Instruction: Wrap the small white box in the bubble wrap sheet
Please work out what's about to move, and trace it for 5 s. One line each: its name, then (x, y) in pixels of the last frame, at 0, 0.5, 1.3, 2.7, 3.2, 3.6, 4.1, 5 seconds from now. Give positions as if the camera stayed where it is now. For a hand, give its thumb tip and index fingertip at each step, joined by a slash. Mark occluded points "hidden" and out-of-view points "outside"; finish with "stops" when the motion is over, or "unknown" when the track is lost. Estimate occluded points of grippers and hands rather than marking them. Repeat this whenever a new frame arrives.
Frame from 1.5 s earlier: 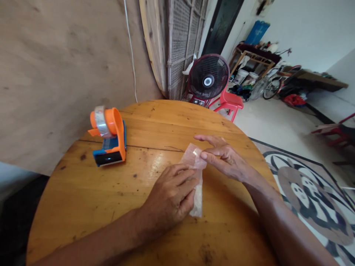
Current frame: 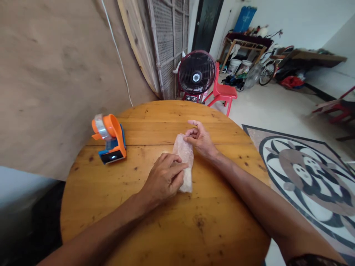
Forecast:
bubble wrap sheet: (185, 162) (184, 162) (181, 184) (185, 190) (182, 183) (187, 197) (186, 180) (185, 177)
small white box: hidden hidden hidden hidden hidden (187, 202) (187, 185) (187, 180)
left hand: (181, 170)/(190, 166) (181, 171)/(189, 167) (177, 173)/(178, 176) (176, 190)/(185, 179) (174, 186)/(185, 173) (185, 193)/(187, 187) (188, 182)/(191, 169) (185, 177)/(189, 165)
right hand: (183, 138)/(189, 124) (182, 141)/(186, 121) (185, 183)/(190, 152) (196, 209)/(195, 186) (193, 189)/(182, 178) (193, 221)/(187, 188) (190, 186)/(185, 177) (190, 157)/(190, 156)

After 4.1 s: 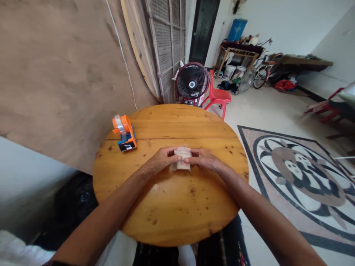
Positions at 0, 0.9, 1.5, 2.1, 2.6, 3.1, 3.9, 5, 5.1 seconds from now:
left hand: (183, 158)/(186, 152) (181, 156)/(184, 150) (182, 155)/(185, 152) (180, 153)/(184, 156) (180, 152)/(183, 157) (180, 152)/(184, 151) (176, 159)/(177, 148) (180, 162)/(183, 156) (179, 162)/(181, 154)
right hand: (185, 161)/(182, 159) (185, 143)/(185, 144) (182, 151)/(182, 153) (189, 155)/(182, 155) (187, 155)/(182, 155) (194, 154)/(188, 151) (187, 168)/(187, 144) (190, 163)/(185, 155) (191, 164)/(187, 151)

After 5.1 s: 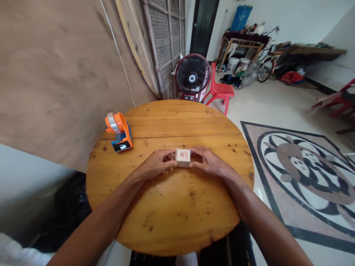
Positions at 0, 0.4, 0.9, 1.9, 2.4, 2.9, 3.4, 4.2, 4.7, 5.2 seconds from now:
left hand: (177, 163)/(180, 153) (174, 164)/(180, 152) (170, 165)/(174, 151) (171, 157)/(175, 141) (175, 156)/(176, 144) unknown
right hand: (190, 165)/(186, 150) (192, 162)/(187, 159) (193, 166)/(190, 146) (193, 155)/(194, 137) (185, 155)/(191, 144) (186, 152)/(190, 142) (196, 150)/(194, 141) (206, 134)/(203, 132) (198, 140)/(197, 139) (189, 151)/(189, 146)

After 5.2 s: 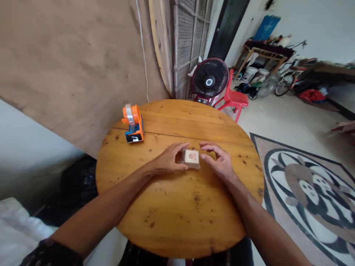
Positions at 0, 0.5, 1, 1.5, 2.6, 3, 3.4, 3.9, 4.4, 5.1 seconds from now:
small white box: (191, 158) (191, 159) (192, 161) (191, 165) (185, 165) (186, 165) stops
left hand: (187, 168)/(189, 144) (185, 167)/(191, 143) (184, 167)/(195, 144) (185, 171)/(195, 142) (182, 148)/(184, 135) (185, 152)/(189, 150) (188, 156)/(189, 146) (188, 160)/(188, 146) (185, 155)/(187, 147) (185, 156)/(186, 153)
right hand: (201, 155)/(202, 150) (195, 155)/(193, 154) (201, 149)/(199, 152) (205, 146)/(204, 149) (202, 120)/(204, 124) (201, 124)/(201, 126) (208, 118)/(207, 120) (203, 144)/(199, 136) (214, 151)/(214, 148) (200, 137)/(201, 140)

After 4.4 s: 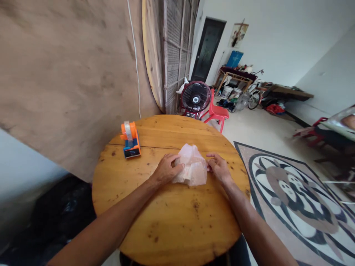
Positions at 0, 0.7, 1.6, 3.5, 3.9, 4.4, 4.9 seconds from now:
left hand: (182, 165)/(183, 158) (182, 166)/(182, 163) (173, 159)/(174, 154) (166, 157)/(173, 155) (169, 157)/(175, 155) (172, 164)/(175, 158) (180, 177)/(183, 152)
right hand: (207, 160)/(206, 156) (194, 148)/(195, 150) (202, 145)/(201, 152) unknown

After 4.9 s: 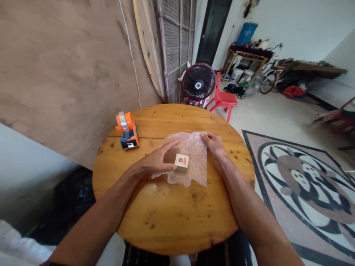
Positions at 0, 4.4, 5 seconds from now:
bubble wrap sheet: (184, 159) (182, 170) (186, 173)
left hand: (177, 168)/(180, 142) (176, 152)/(179, 146) (178, 152)/(181, 152)
right hand: (201, 134)/(203, 140) (184, 145)/(185, 139) (184, 145)/(184, 138)

